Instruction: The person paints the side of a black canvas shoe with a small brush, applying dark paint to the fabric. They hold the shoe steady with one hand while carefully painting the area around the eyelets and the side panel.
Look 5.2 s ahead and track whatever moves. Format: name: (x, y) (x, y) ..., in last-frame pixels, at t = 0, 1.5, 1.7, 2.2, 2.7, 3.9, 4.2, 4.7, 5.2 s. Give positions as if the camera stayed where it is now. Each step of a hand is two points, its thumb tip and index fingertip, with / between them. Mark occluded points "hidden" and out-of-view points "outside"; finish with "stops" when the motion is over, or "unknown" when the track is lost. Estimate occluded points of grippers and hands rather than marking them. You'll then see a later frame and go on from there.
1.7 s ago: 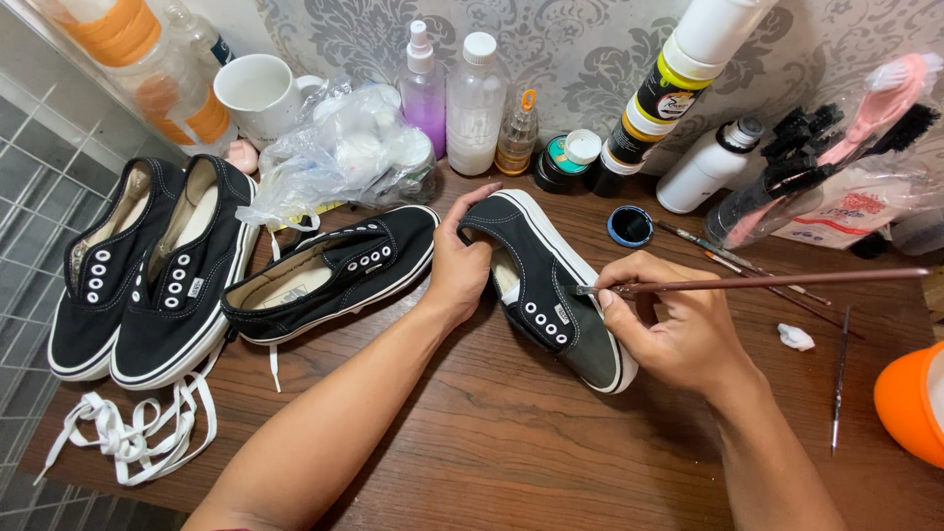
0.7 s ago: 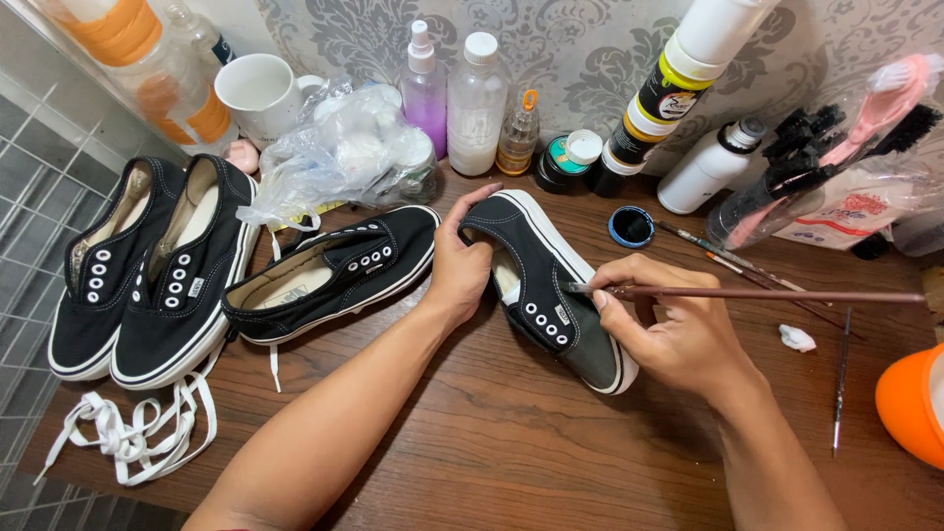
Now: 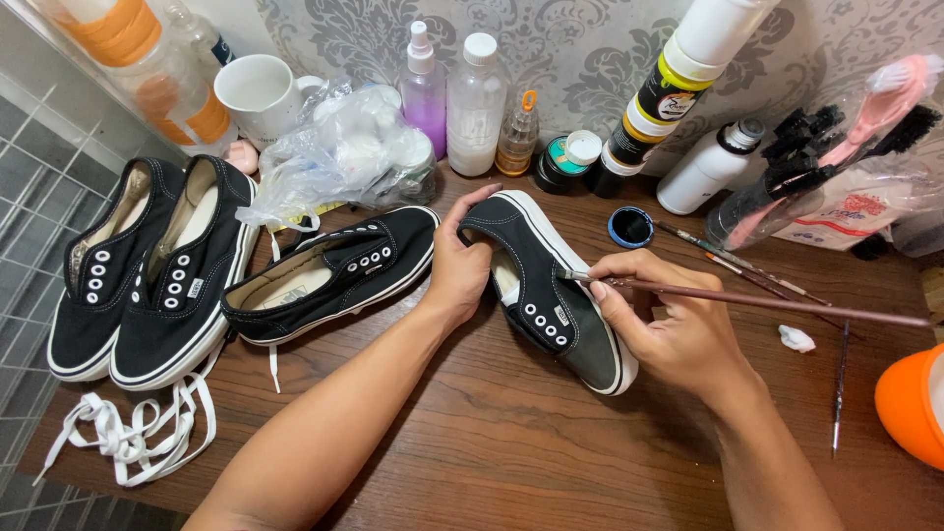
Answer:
long brown-handled paintbrush: (743, 299) (745, 299) (748, 284) (751, 293) (747, 299) (741, 305) (742, 305) (746, 276) (739, 284)
right hand: (595, 286)/(585, 273) (595, 292)/(586, 280) (598, 297)/(590, 292) (600, 301)/(590, 294) (599, 299)/(586, 292) (590, 291)/(582, 279) (596, 286)/(586, 271) (599, 300)/(595, 298) (598, 306)/(592, 302)

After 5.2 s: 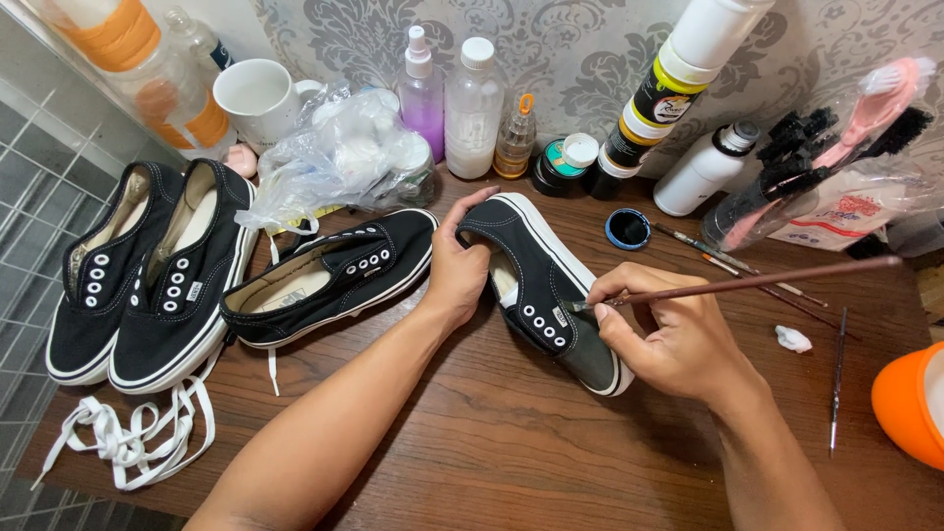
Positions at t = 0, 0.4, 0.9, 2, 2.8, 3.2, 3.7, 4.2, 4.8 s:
long brown-handled paintbrush: (735, 285) (741, 294) (731, 297) (740, 285) (738, 302) (817, 247) (783, 228) stops
right hand: (596, 308)/(589, 303) (599, 306)/(588, 302) (595, 303)/(581, 297) (597, 298)/(588, 293) (592, 296)/(584, 288) (699, 223)/(686, 218) (697, 224)/(693, 218) (686, 226)/(684, 220) (689, 227)/(687, 221)

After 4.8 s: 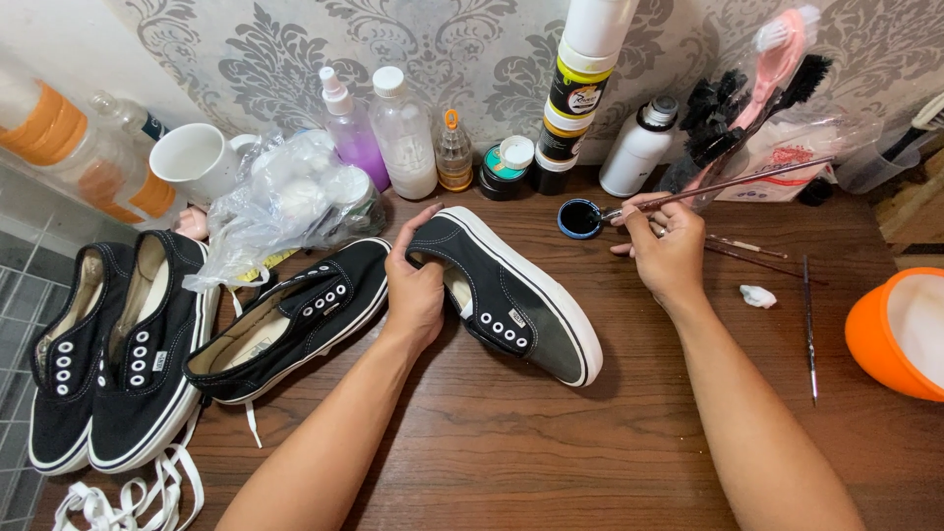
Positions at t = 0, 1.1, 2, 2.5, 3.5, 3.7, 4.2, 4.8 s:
long brown-handled paintbrush: (714, 187) (715, 189) (716, 189) (720, 188) (699, 307) (700, 336) (696, 364) (698, 326)
right hand: (628, 209)/(625, 204) (635, 210)/(632, 206) (631, 203)/(635, 219) (635, 204)/(639, 219) (569, 310)/(562, 302) (564, 316)/(559, 313) (553, 324)/(545, 323) (563, 331)/(555, 332)

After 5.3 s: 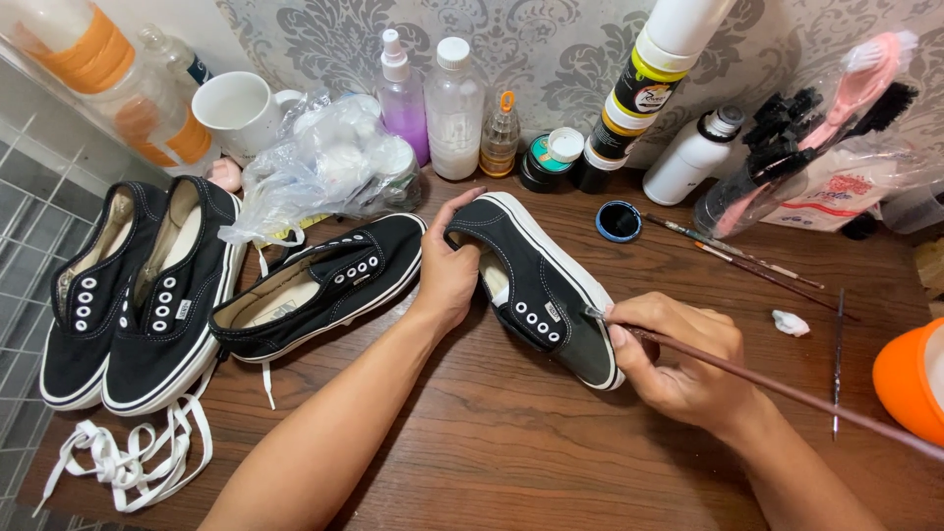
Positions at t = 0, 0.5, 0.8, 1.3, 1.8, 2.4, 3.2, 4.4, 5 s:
long brown-handled paintbrush: (767, 383) (768, 376) (752, 382) (755, 386) (762, 366) (760, 365) (743, 383) stops
right hand: (614, 321)/(605, 324) (616, 325)/(606, 328) (605, 324)/(598, 325) (605, 325)/(591, 323) (610, 331)/(598, 332) (608, 335)/(604, 335) (601, 337)/(589, 323) stops

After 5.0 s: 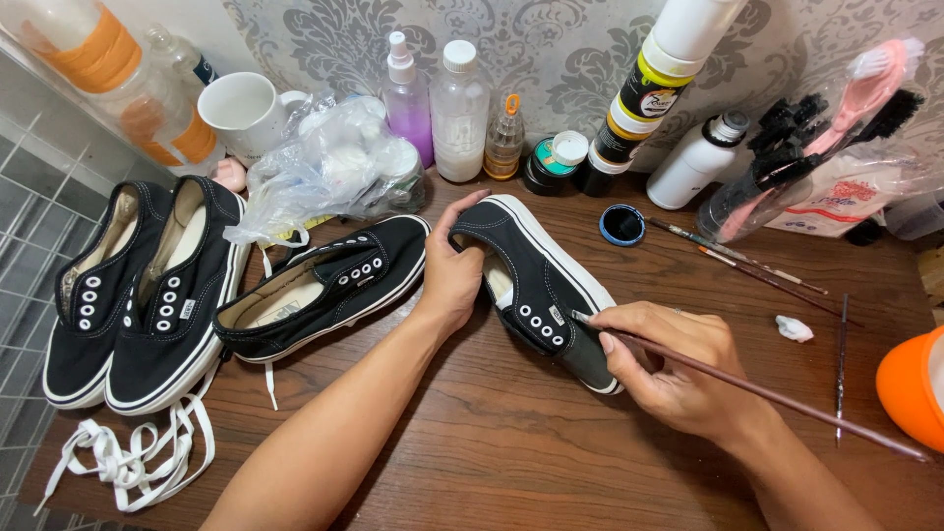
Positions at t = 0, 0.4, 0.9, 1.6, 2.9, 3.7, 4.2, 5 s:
long brown-handled paintbrush: (746, 386) (717, 393) (724, 392) (745, 387) (739, 401) (757, 386) stops

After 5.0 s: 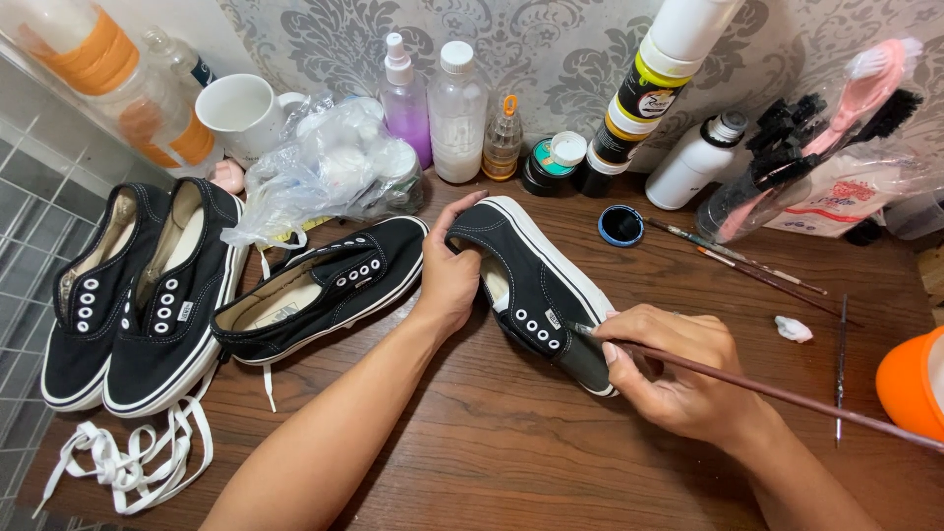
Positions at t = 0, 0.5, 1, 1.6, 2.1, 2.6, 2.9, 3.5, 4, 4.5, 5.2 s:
long brown-handled paintbrush: (757, 386) (756, 386) (758, 384) (738, 385) (756, 384) (762, 398) (761, 422) (748, 393) (746, 389) (755, 385) (757, 383)

